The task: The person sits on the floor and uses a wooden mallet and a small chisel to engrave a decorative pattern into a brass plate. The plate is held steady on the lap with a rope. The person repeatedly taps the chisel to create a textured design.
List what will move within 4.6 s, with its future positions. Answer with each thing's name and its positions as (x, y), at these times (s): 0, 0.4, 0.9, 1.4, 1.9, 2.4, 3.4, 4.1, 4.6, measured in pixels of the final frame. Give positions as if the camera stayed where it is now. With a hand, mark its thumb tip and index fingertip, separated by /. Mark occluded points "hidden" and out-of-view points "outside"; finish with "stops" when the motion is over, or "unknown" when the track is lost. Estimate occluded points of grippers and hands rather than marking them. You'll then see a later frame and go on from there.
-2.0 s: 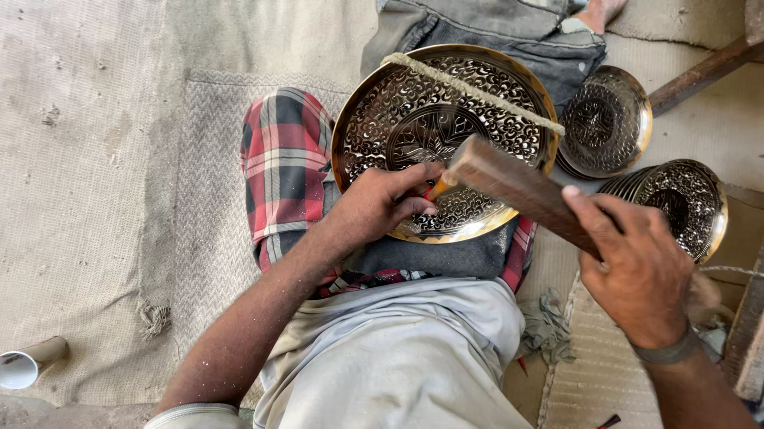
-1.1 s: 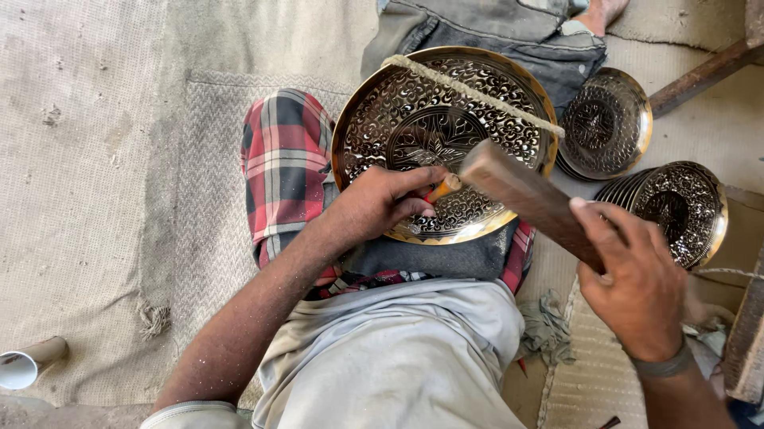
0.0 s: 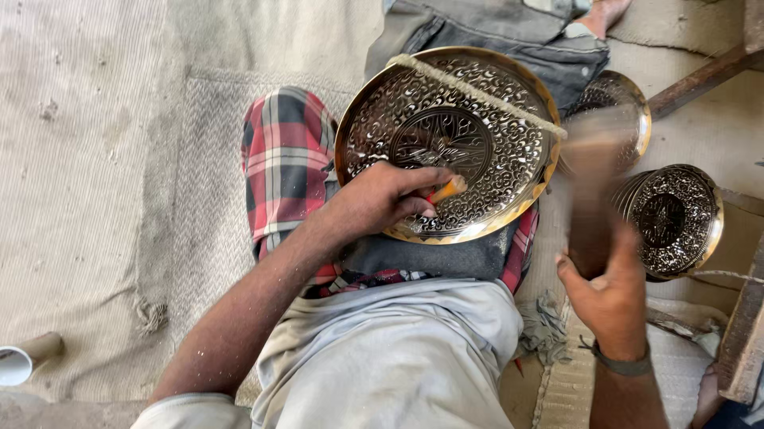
wooden bar mallet: (592, 209) (546, 226) (538, 239) (639, 209) (569, 264) (536, 248) (539, 241) (556, 230) (563, 234)
small orange-handled chisel: (442, 193) (439, 192) (440, 194) (447, 183) (453, 204) (453, 204) (453, 199) (445, 193) (443, 194)
left hand: (432, 215)/(450, 176) (428, 211)/(450, 176) (431, 214)/(452, 176) (437, 204)/(467, 165) (440, 220)/(478, 192) (437, 220)/(477, 195) (441, 214)/(475, 188) (433, 207)/(465, 175) (429, 211)/(463, 179)
right hand: (556, 264)/(578, 211) (554, 273)/(573, 214) (547, 277)/(566, 221) (540, 247)/(613, 222) (534, 278)/(593, 253) (530, 290)/(579, 251) (534, 281)/(574, 240) (538, 269)/(585, 232) (535, 279)/(570, 237)

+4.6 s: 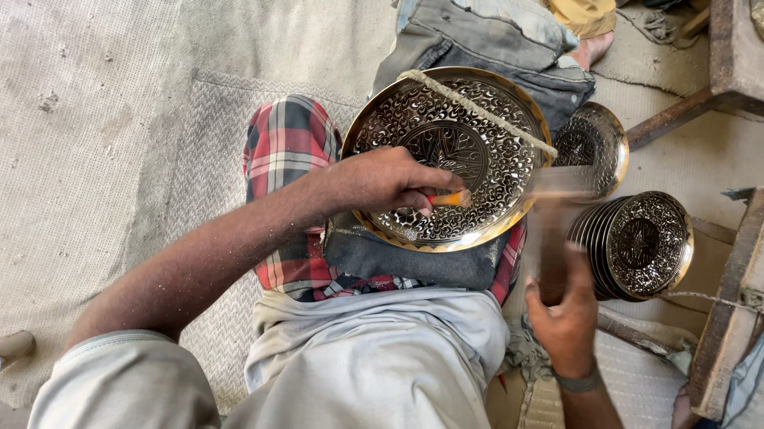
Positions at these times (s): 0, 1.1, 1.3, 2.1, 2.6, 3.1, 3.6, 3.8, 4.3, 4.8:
wooden bar mallet: (554, 244) (536, 213) (625, 168) (534, 222) (586, 200) (630, 225) (522, 153) (519, 165) (529, 195) (525, 199)
small orange-handled chisel: (444, 199) (416, 188) (415, 184) (413, 187) (412, 185) (382, 188) (383, 188) (382, 187) (384, 191) (388, 193)
left hand: (430, 215)/(463, 186) (415, 208)/(418, 172) (416, 202)/(416, 169) (413, 205)/(421, 170) (412, 201)/(416, 163) (392, 205)/(376, 174) (394, 205)/(374, 172) (392, 207)/(375, 173) (391, 209)/(378, 172) (392, 210)/(385, 175)
right hand: (527, 288)/(562, 246) (536, 258)/(571, 210) (546, 241)/(597, 184) (547, 253)/(558, 195) (550, 254)/(595, 201) (514, 236)/(598, 189) (562, 210)/(538, 135) (564, 215)/(528, 156) (560, 223)/(525, 162) (572, 221)/(526, 169)

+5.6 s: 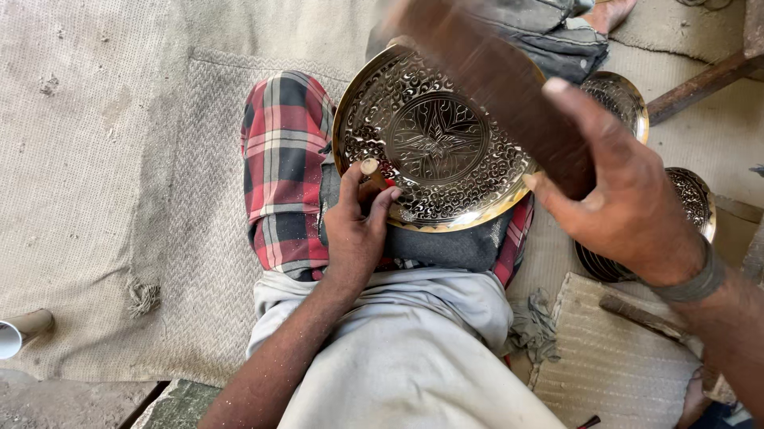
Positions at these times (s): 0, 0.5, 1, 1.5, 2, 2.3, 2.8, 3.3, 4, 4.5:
wooden bar mallet: (525, 107) (524, 164) (527, 163) (535, 173) (527, 162) (537, 179) (589, 196) (545, 212) (578, 203) (559, 220)
small orange-handled chisel: (377, 175) (379, 178) (381, 177) (387, 180) (379, 179) (372, 173) (437, 173) stops
left hand: (392, 193)/(367, 164) (394, 195)/(371, 166) (397, 192)/(373, 164) (396, 198)/(375, 166) (391, 194)/(372, 166) (388, 182)/(367, 158) (434, 197)/(446, 152) (433, 195)/(449, 153) stops
right hand: (527, 183)/(538, 93) (575, 186)/(516, 133) (564, 188)/(517, 123) (584, 189)/(521, 135) (556, 173)/(501, 124) (571, 197)/(543, 130) (555, 251)/(607, 201) (565, 259)/(583, 200) (564, 258)/(596, 196) (572, 269)/(593, 211)

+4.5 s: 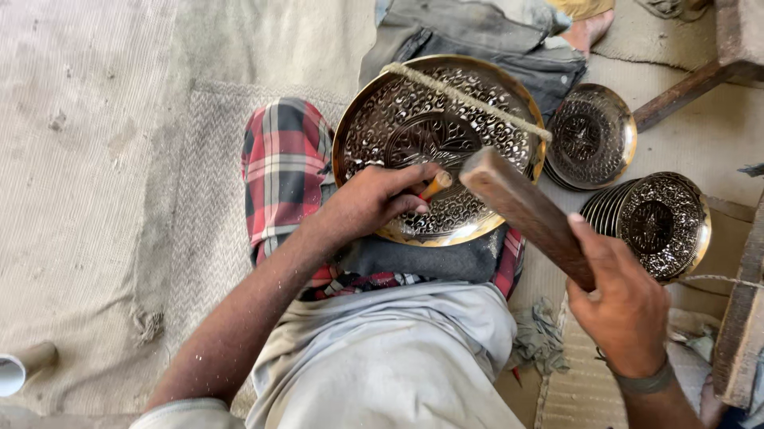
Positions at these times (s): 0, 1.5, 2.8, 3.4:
wooden bar mallet: (549, 229) (575, 211) (562, 151) (508, 181)
small orange-handled chisel: (433, 187) (435, 188) (380, 182) (380, 183)
left hand: (427, 211)/(440, 171) (427, 207)/(446, 167) (389, 199)/(374, 173) (393, 200)/(372, 164)
right hand: (565, 277)/(581, 219) (558, 265)/(593, 218) (520, 222)/(562, 173) (561, 216)/(518, 148)

